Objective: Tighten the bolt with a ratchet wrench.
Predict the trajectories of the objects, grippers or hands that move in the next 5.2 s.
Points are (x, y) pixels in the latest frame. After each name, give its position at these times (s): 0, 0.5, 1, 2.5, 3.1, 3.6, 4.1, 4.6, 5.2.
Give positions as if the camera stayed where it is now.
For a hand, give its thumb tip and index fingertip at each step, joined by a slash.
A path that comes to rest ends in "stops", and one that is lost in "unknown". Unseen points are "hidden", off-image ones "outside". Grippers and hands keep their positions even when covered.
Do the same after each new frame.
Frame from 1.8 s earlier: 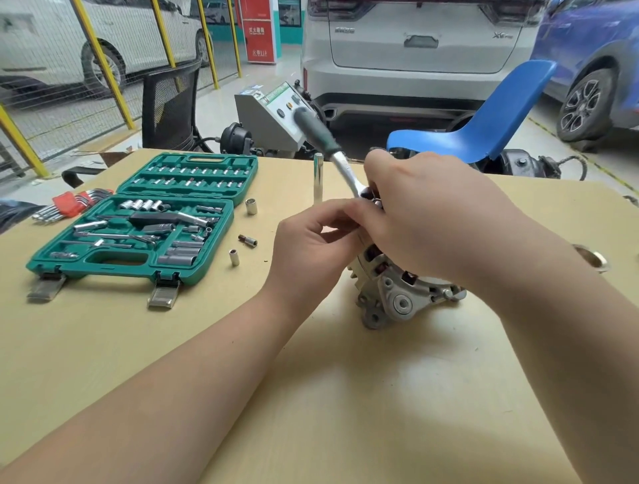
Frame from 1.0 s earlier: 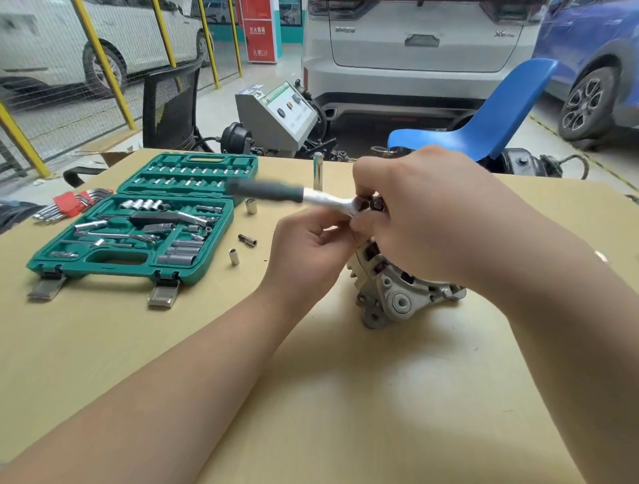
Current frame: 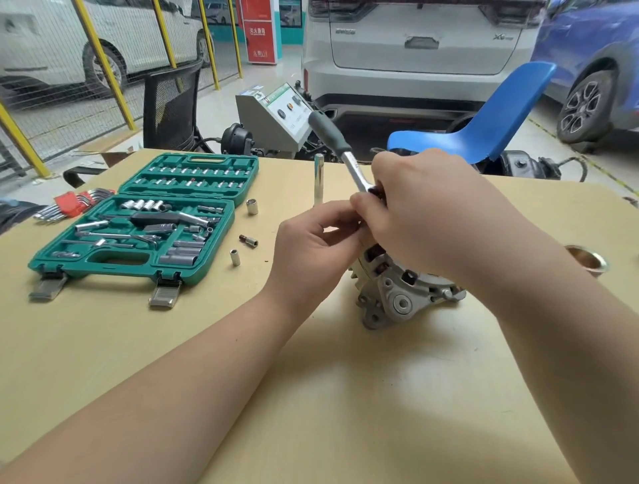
ratchet wrench with dark green handle: (345, 156) (347, 154) (316, 170) (332, 157) (317, 171) (310, 176) (303, 188) (320, 251) (332, 259)
right hand: (354, 191)/(393, 198) (346, 200)/(393, 201) (351, 209)/(376, 205) (360, 202)/(389, 203) (349, 212)/(381, 208) (347, 213)/(375, 206) (350, 216)/(371, 206) (355, 214)/(356, 212) (377, 220)/(358, 204)

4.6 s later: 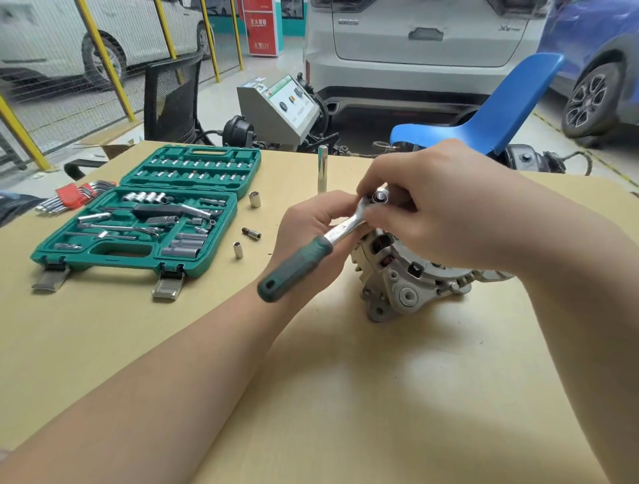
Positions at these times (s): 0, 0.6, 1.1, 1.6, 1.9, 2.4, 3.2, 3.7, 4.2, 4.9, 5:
ratchet wrench with dark green handle: (326, 242) (337, 251) (353, 145) (337, 148) (311, 202) (313, 202) (313, 173) (328, 155) (314, 177) (310, 188) (337, 150)
left hand: (370, 216)/(378, 214) (376, 209)/(379, 199) (375, 222)/(382, 208) (372, 226)/(378, 214) (371, 219)/(379, 213) (373, 217)/(379, 214) (371, 220)/(376, 207) (368, 220)/(373, 211) (368, 222)/(377, 207) (363, 219)/(371, 209) (368, 225)/(373, 217)
right hand: (361, 204)/(362, 203) (383, 211)/(364, 194) (347, 187)/(396, 196) (351, 191)/(398, 199) (355, 207)/(378, 204) (356, 207)/(376, 202) (351, 206)/(383, 203) (352, 201)/(394, 200) (350, 212)/(389, 205) (355, 213)/(388, 202) (351, 196)/(402, 200)

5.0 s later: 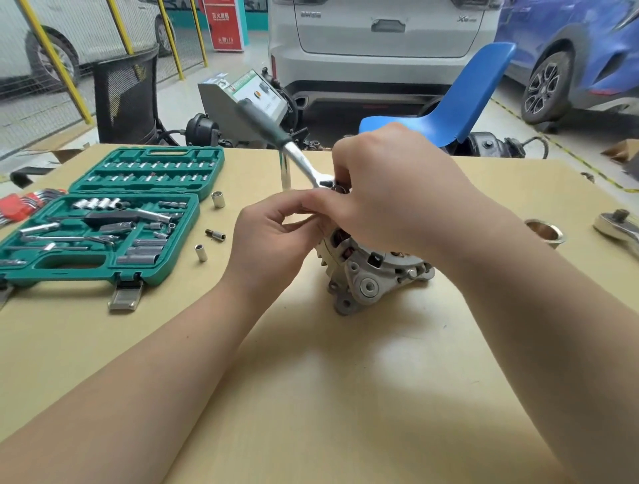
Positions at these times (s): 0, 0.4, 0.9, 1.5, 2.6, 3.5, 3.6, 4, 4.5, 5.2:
ratchet wrench with dark green handle: (287, 144) (272, 157) (287, 144) (279, 151) (268, 219) (260, 209) (263, 217) (266, 219) (268, 220) (293, 143)
left hand: (329, 219)/(332, 210) (324, 217)/(332, 203) (328, 219)/(333, 206) (331, 216)/(334, 202) (328, 213)/(333, 229) (326, 217)/(327, 205) (328, 216)/(331, 206) (325, 217)/(329, 212) (332, 216)/(336, 231) (328, 217)/(332, 205)
right hand: (305, 190)/(355, 191) (304, 197)/(349, 193) (304, 190)/(353, 189) (304, 201)/(349, 193) (316, 217)/(332, 197) (315, 214)/(336, 194) (314, 218)/(334, 197) (318, 218)/(337, 197) (319, 216)/(338, 199) (307, 197)/(358, 194)

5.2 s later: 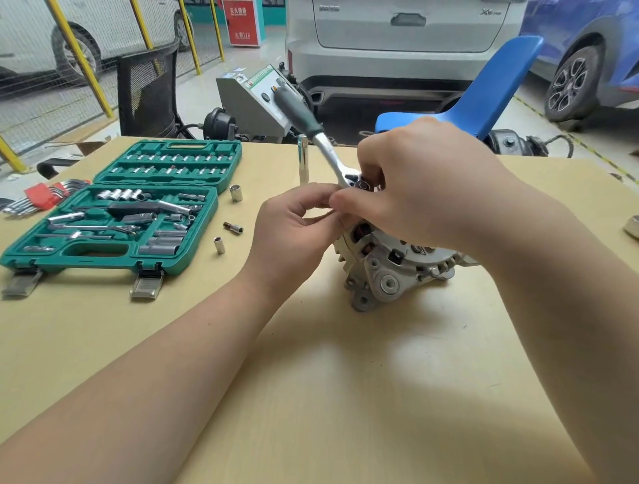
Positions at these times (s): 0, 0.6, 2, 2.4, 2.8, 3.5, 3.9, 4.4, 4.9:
ratchet wrench with dark green handle: (318, 136) (283, 194) (289, 217) (285, 209) (293, 154) (285, 208) (292, 236) (291, 222) (338, 254)
right hand: (330, 192)/(382, 189) (338, 205)/(363, 188) (341, 213)/(357, 190) (340, 210)/(357, 191) (336, 200)/(372, 187) (336, 212)/(361, 190) (341, 217)/(352, 192) (341, 217)/(354, 190) (315, 171)/(351, 183)

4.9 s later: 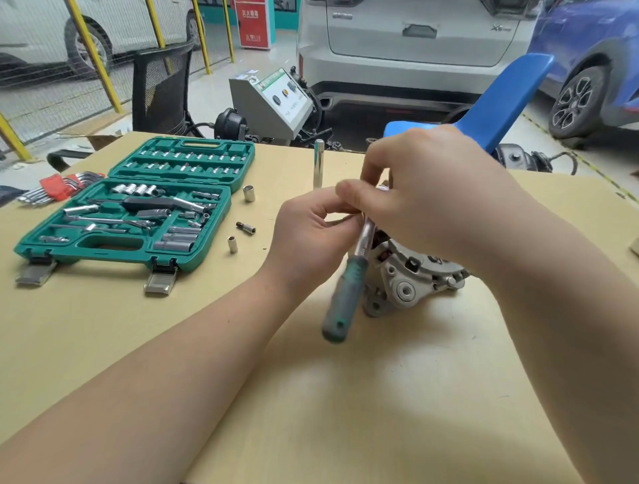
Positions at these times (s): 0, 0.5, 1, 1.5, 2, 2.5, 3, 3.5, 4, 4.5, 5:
ratchet wrench with dark green handle: (357, 259) (370, 262) (320, 160) (315, 171) (317, 183) (320, 206) (331, 226) (338, 245) (329, 243) (305, 196) (311, 206)
left hand: (367, 215)/(377, 201) (364, 216)/(374, 209) (376, 217)/(375, 209) (379, 213)/(379, 208) (378, 214)/(379, 209) (375, 213)/(373, 219) (371, 219)/(374, 224) (371, 216)/(374, 220) (361, 219)/(365, 232) (359, 220)/(361, 221) (412, 244)/(399, 205)
right hand: (340, 178)/(374, 190) (398, 209)/(380, 204) (354, 198)/(364, 188) (360, 202)/(369, 186) (368, 199)/(370, 185) (379, 199)/(366, 191) (389, 199)/(359, 200) (386, 203)/(354, 205) (384, 199)/(339, 203) (352, 197)/(359, 189) (382, 202)/(363, 189)

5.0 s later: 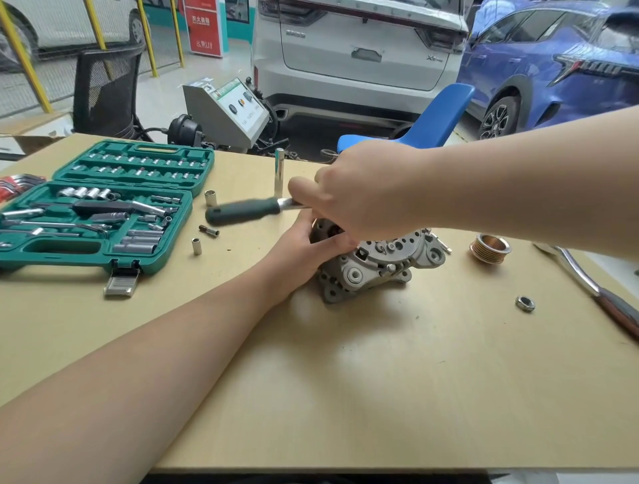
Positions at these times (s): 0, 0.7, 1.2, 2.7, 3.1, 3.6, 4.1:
ratchet wrench with dark green handle: (277, 206) (300, 246) (271, 192) (279, 164) (280, 163) (275, 173) (358, 252)
left hand: (364, 237)/(352, 205) (361, 237)/(350, 232) (359, 227)/(349, 222) (359, 224)/(350, 215) (353, 219)/(347, 202) (336, 205)/(343, 224) (335, 204)/(348, 221)
right hand: (338, 202)/(322, 190) (334, 203)/(316, 203) (318, 193)/(318, 189) (314, 179)/(332, 189) (301, 178)/(329, 177) (302, 188)/(327, 177) (351, 186)/(339, 201)

